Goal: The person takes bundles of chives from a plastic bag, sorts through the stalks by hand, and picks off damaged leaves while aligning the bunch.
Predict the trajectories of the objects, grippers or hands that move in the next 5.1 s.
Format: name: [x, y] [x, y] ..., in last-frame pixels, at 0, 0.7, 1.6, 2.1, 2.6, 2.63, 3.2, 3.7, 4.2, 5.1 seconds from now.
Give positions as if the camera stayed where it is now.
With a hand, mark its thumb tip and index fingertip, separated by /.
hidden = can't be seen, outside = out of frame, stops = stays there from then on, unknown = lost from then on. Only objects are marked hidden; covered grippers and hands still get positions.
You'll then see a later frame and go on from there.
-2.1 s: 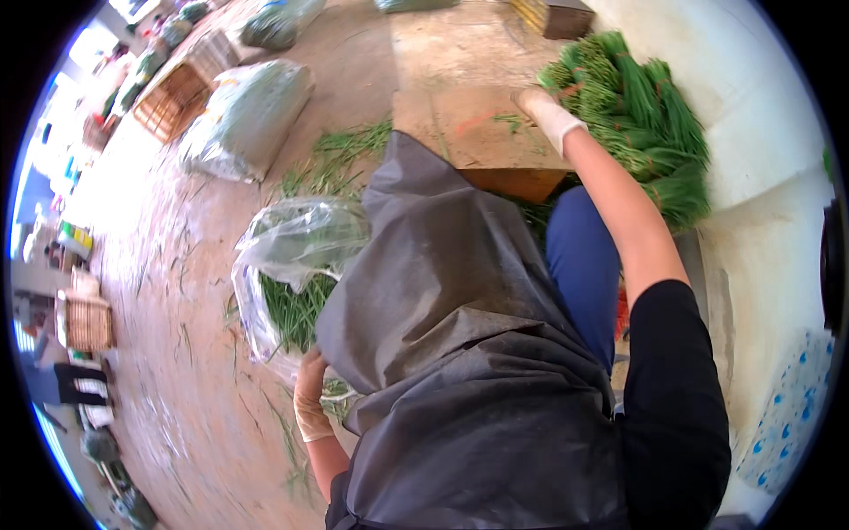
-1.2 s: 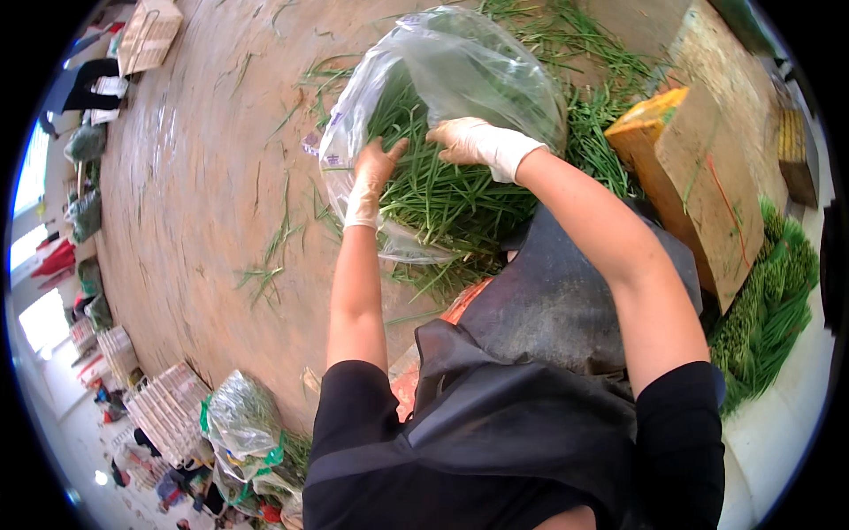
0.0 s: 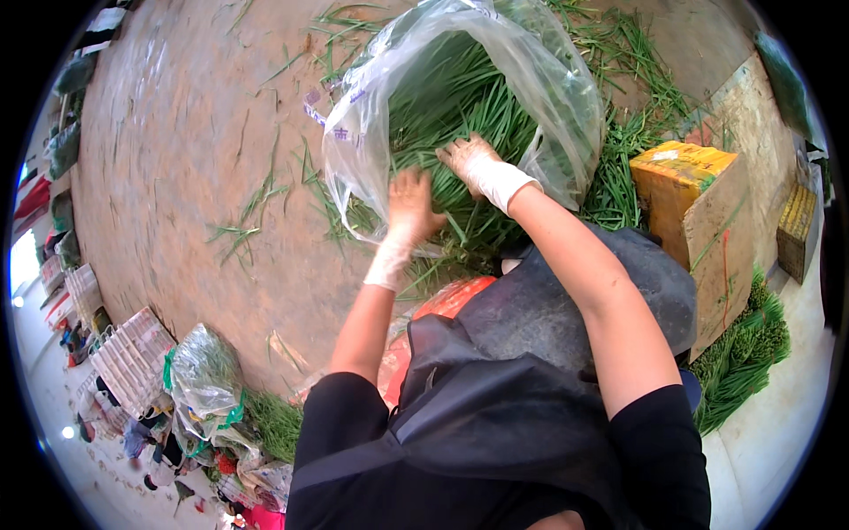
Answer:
bunch of green chives: hidden [462, 173] [448, 121] [444, 81] [679, 4] [693, 10] [731, 454] [596, 358] [588, 326] [574, 310]
left hand: [443, 215]/[425, 163] [448, 230]/[430, 186] [426, 141]/[420, 82] [463, 117]/[403, 50] unknown
right hand: [478, 192]/[441, 150] [477, 202]/[435, 168] [450, 157]/[431, 112] [461, 140]/[448, 88] [660, 35]/outside [720, 45]/outside [787, 431]/[804, 390] [666, 390]/[668, 350] [598, 349]/[604, 338] [645, 309]/[689, 262]

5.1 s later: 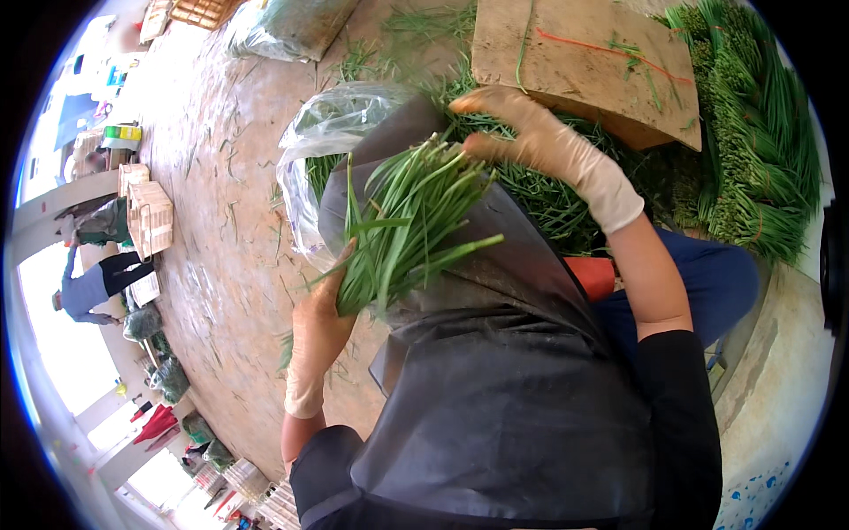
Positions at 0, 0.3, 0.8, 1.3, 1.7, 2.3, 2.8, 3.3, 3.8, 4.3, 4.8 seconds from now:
bunch of green chives: [395, 225] [404, 226] [376, 243] [390, 257] [386, 233] [406, 245] [400, 254] [403, 254] [415, 262] [395, 266] [420, 257]
left hand: [359, 297]/[352, 242] [350, 281]/[360, 225] [323, 271]/[351, 235] [330, 284]/[349, 260] [356, 290]/[337, 249] [392, 312]/[382, 281] [379, 304]/[367, 268] [382, 311]/[363, 274] [390, 314]/[366, 270] [397, 305]/[367, 257] [413, 330]/[416, 294]
right hand: [470, 167]/[464, 102] [475, 137]/[471, 126] [426, 187]/[418, 165] [407, 191]/[399, 166] [441, 186]/[429, 155] [466, 154]/[433, 134] [434, 193]/[434, 183] [461, 138]/[458, 127] [423, 158]/[418, 154] [395, 202]/[377, 200] [452, 164]/[430, 133]

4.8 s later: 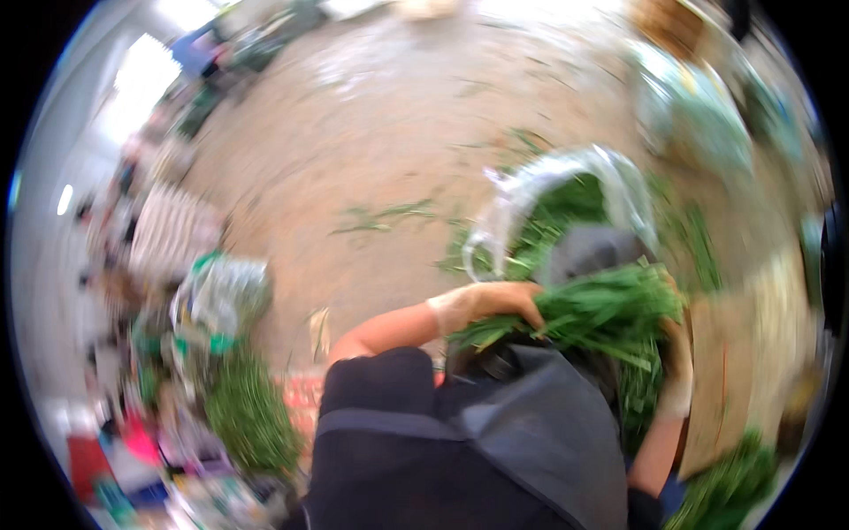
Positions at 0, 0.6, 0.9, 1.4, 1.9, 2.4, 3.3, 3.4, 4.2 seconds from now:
bunch of green chives: [590, 311] [578, 298] [566, 299] [560, 296] [566, 289] [563, 286] [557, 286] [559, 286] [567, 272]
left hand: [541, 334]/[559, 320] [509, 324]/[521, 316] [508, 324]/[520, 315] [506, 320]/[514, 313] [506, 311]/[512, 315] [506, 306]/[512, 309] [503, 307]/[515, 300] [503, 308]/[516, 302] [522, 302]/[528, 300]
right hand: [660, 309]/[665, 282] [629, 305]/[625, 295] [668, 325]/[662, 323] [659, 314]/[665, 317] [671, 315]/[660, 312] [661, 321]/[658, 328] [633, 321]/[641, 300] [645, 317]/[651, 300] [639, 304]/[656, 293]

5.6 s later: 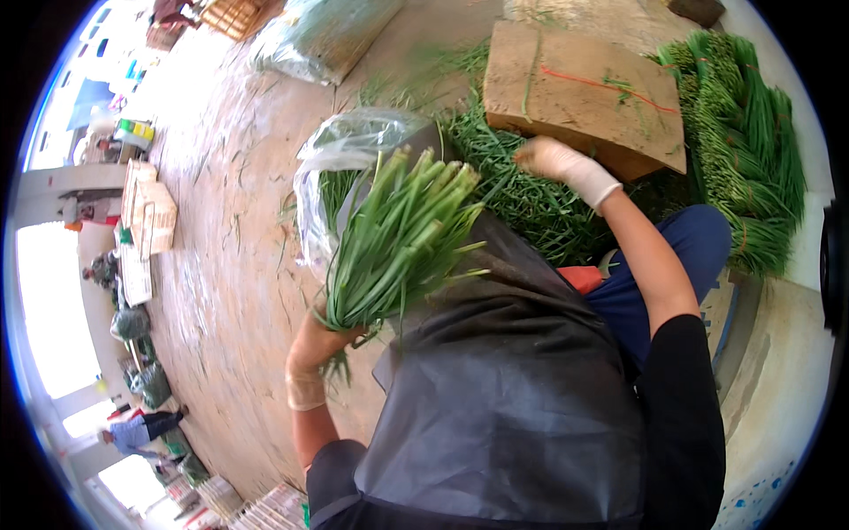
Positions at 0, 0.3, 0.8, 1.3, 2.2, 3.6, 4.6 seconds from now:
bunch of green chives: [391, 252] [342, 206] [607, 32] [574, 40] [483, 39] [464, 99] [397, 133]
left hand: [364, 328]/[360, 288] [293, 221]/[325, 167] [542, 7]/outside [575, 108]/[572, 74] [484, 58]/[506, 39] [450, 112]/[514, 80] [380, 118]/[410, 100]
right hand: [511, 158]/[505, 148] [429, 195]/[411, 71] [597, 24]/outside [568, 66]/[578, 31] [503, 118]/[500, 102] [554, 148]/[546, 129] [542, 171]/[555, 139]

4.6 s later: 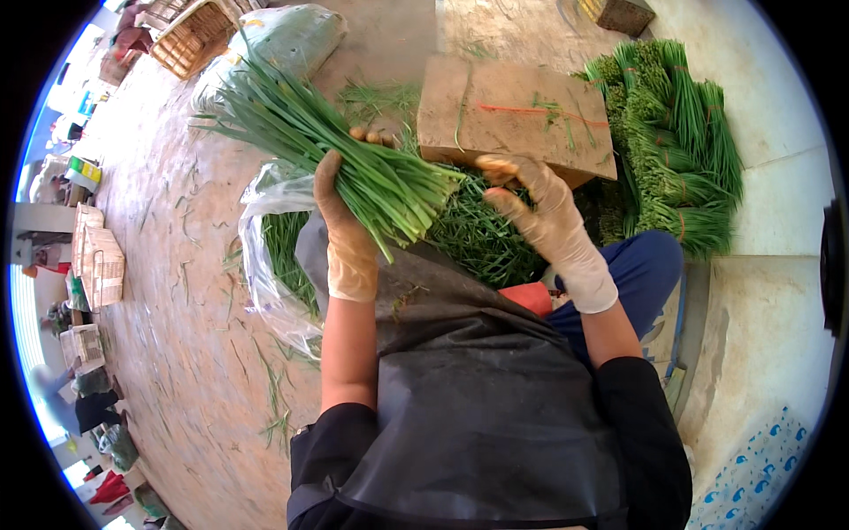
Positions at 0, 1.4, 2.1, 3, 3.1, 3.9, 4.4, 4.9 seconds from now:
bunch of green chives: [348, 166] [321, 150] [321, 146] [298, 154] [325, 139] [351, 160] [405, 123] [422, 64]
left hand: [332, 151]/[360, 133] [334, 127]/[338, 123] [356, 136]/[335, 134] [329, 130]/[319, 127] [351, 126]/[344, 120] [381, 174]/[380, 158] [430, 210]/[418, 185] [472, 112]/[463, 93]
right hand: [487, 194]/[498, 162] [411, 199]/[413, 177] [419, 192]/[410, 183] [451, 206]/[452, 147] [416, 189]/[419, 110] [407, 235]/[398, 194] [425, 202]/[421, 171] [460, 129]/[472, 80]

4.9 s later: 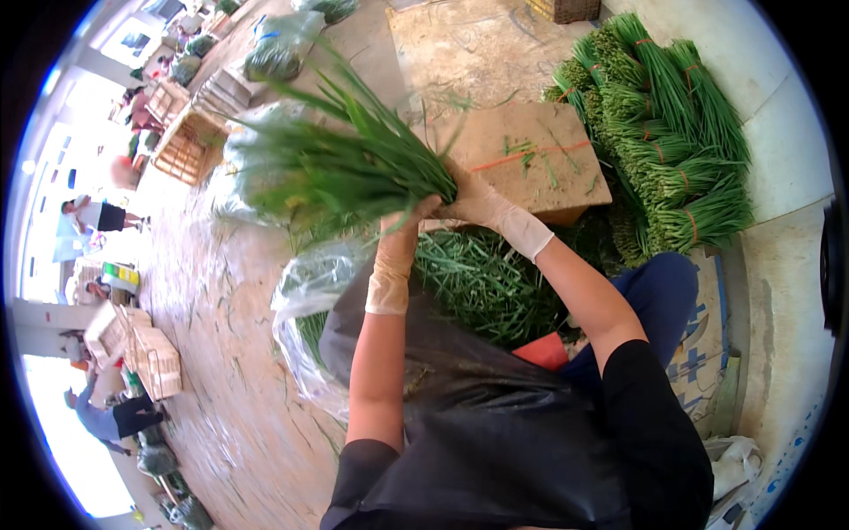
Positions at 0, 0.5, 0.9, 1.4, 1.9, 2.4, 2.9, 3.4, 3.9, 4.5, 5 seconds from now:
bunch of green chives: [378, 162] [402, 148] [314, 214] [270, 265] [255, 270] [256, 267] [255, 276] [252, 289] [245, 309] [250, 315] [260, 311]
left hand: [438, 197]/[426, 176] [422, 170]/[432, 141] [308, 202]/[331, 189] [266, 263]/[282, 244] [266, 260]/[271, 246] [268, 256]/[270, 247] [249, 264]/[255, 254] [250, 278]/[260, 265] [236, 304]/[230, 272] [239, 306]/[222, 272] [257, 309]/[238, 269]
right hand: [433, 214]/[434, 157] [430, 217]/[422, 195] [464, 246]/[469, 228] [416, 319]/[423, 312] [337, 314]/[316, 308] [345, 302]/[339, 282] [396, 286]/[394, 272] [408, 271]/[410, 262] [418, 279]/[419, 267] [421, 293]/[421, 285] [409, 284]/[420, 282]

